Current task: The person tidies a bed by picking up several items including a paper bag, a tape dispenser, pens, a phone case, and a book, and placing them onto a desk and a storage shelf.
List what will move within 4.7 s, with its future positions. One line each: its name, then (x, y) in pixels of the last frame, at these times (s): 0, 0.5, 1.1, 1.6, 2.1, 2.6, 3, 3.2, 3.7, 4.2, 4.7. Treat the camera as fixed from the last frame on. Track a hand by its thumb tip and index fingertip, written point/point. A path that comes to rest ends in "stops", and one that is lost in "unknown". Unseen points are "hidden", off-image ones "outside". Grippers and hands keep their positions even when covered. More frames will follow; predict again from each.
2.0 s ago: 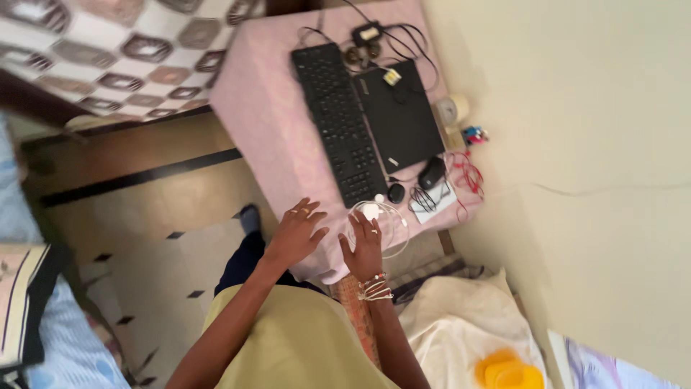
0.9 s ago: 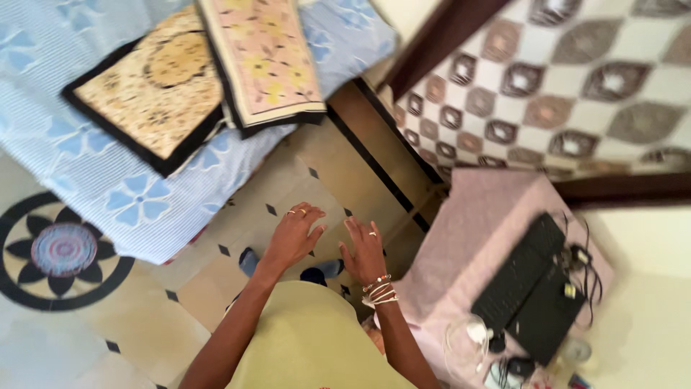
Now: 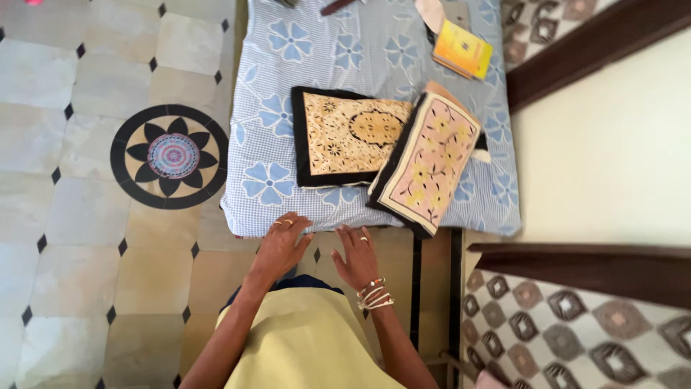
left hand: (309, 237)/(309, 222) (264, 216)/(262, 203) (150, 182)/(147, 165) (118, 147)/(117, 131) (139, 73)/(142, 60) outside outside outside outside outside outside
right hand: (333, 252)/(339, 228) (298, 219)/(297, 195) (177, 192)/(173, 167) (163, 155)/(165, 130) (170, 99)/(176, 75) (164, 12)/outside outside outside outside outside outside

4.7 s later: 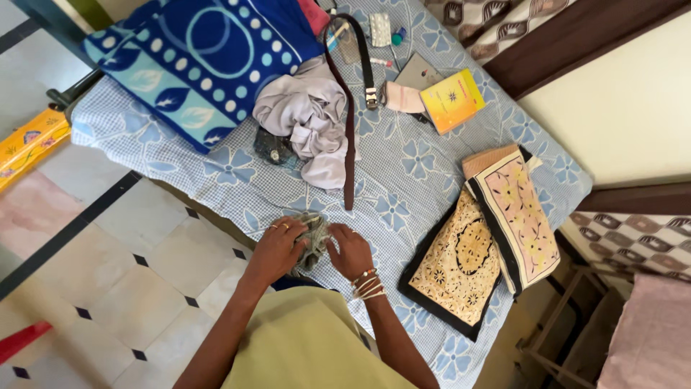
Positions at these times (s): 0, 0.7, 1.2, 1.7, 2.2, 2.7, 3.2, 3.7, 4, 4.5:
clear phone case: (348, 45) (348, 45) (348, 45) (348, 45) (348, 45) (348, 45) (345, 41) (354, 43) (360, 24) (320, 3)
left hand: (304, 243)/(303, 228) (289, 196)/(290, 184) (247, 148)/(252, 139) (253, 101)/(257, 93) (242, 69)/(244, 61) (242, 64)/(253, 37) (243, 70)/(250, 49) stops
right hand: (328, 242)/(328, 229) (317, 192)/(319, 181) (275, 149)/(281, 140) (279, 129)/(286, 123) (302, 112)/(307, 106) (333, 91)/(338, 89) (340, 69)/(355, 49) (358, 64)/(359, 66) (363, 46)/(363, 48) (323, 10)/(325, 11)

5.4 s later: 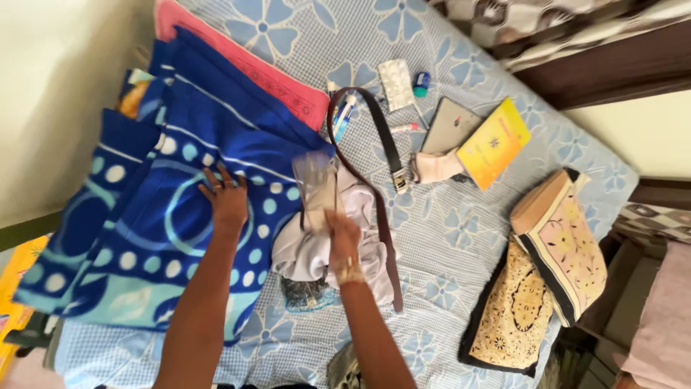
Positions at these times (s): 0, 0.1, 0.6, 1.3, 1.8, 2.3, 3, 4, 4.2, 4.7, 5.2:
clear phone case: (318, 199) (323, 234) (294, 345) outside outside outside outside outside outside outside outside
black-rimmed phone case: (315, 189) (323, 232) (289, 369) outside outside outside outside outside outside outside outside
left hand: (239, 191)/(239, 172) (268, 216)/(249, 183) (290, 328)/(286, 306) outside/(225, 385) outside outside outside outside outside outside outside
right hand: (333, 217)/(329, 214) (340, 244)/(335, 246) (309, 356)/(322, 314) outside outside outside outside outside outside outside outside

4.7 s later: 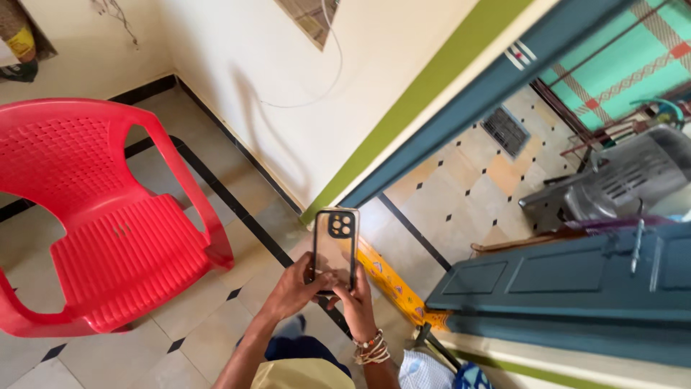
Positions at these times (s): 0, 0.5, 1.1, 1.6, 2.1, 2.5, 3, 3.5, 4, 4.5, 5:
clear phone case: (338, 249) (327, 183) (307, 124) (268, 64) (305, 30) (311, 24) hidden hidden hidden hidden hidden
black-rimmed phone case: (335, 251) (323, 184) (305, 124) (265, 64) (303, 29) (311, 22) hidden hidden hidden hidden hidden
left hand: (328, 275)/(322, 268) (315, 208)/(310, 194) (302, 155)/(289, 136) (264, 90)/(253, 86) (290, 35)/(289, 36) (289, 35)/(289, 35) (259, 97)/(259, 102) unknown
right hand: (337, 283)/(346, 254) (329, 220)/(332, 206) (339, 192)/(334, 185) (336, 199)/(332, 193) (335, 190)/(333, 187) (337, 195)/(337, 193) (339, 226)/(341, 223) (360, 280)/(365, 276) (387, 359)/(392, 354) outside outside

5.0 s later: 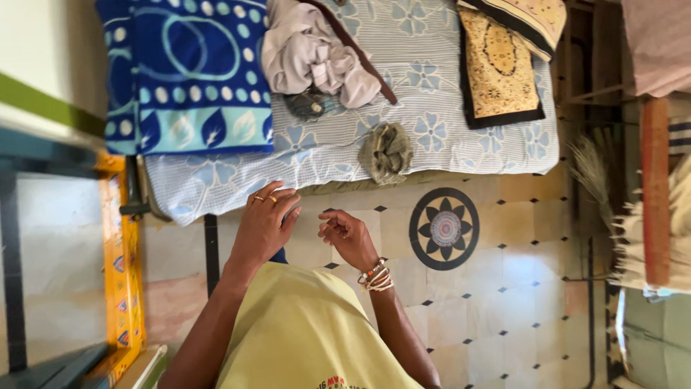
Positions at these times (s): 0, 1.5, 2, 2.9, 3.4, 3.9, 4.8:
clear plastic packet with dark contents: (310, 105) (310, 105) (318, 106) (326, 108) (340, 96) (334, 104) (336, 92)
left hand: (297, 212)/(296, 200) (305, 106)/(290, 104) (317, 90)/(281, 103) (328, 101)/(323, 107) (344, 110)/(341, 121) (311, 97)/(289, 80) (299, 90)/(299, 82)
right hand: (324, 230)/(321, 220) (352, 93)/(350, 90) (373, 101)/(370, 98) (376, 115)/(379, 106) (359, 127)/(354, 87) (362, 111)/(364, 95) (423, 68)/(425, 58)

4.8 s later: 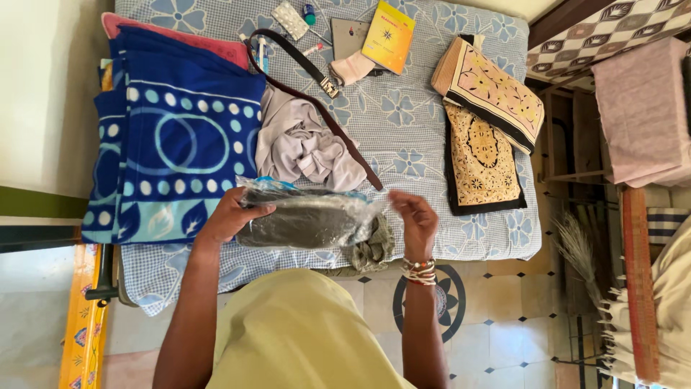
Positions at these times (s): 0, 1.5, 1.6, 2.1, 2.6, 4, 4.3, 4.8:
clear plastic packet with dark contents: (308, 216) (467, 324) (478, 337) outside outside outside outside outside
left hand: (272, 211)/(274, 202) (416, 321)/(443, 281) (439, 331)/(456, 305) outside outside outside outside outside
right hand: (392, 203)/(394, 193) (458, 347)/(476, 337) (468, 362)/(485, 353) outside outside outside outside outside

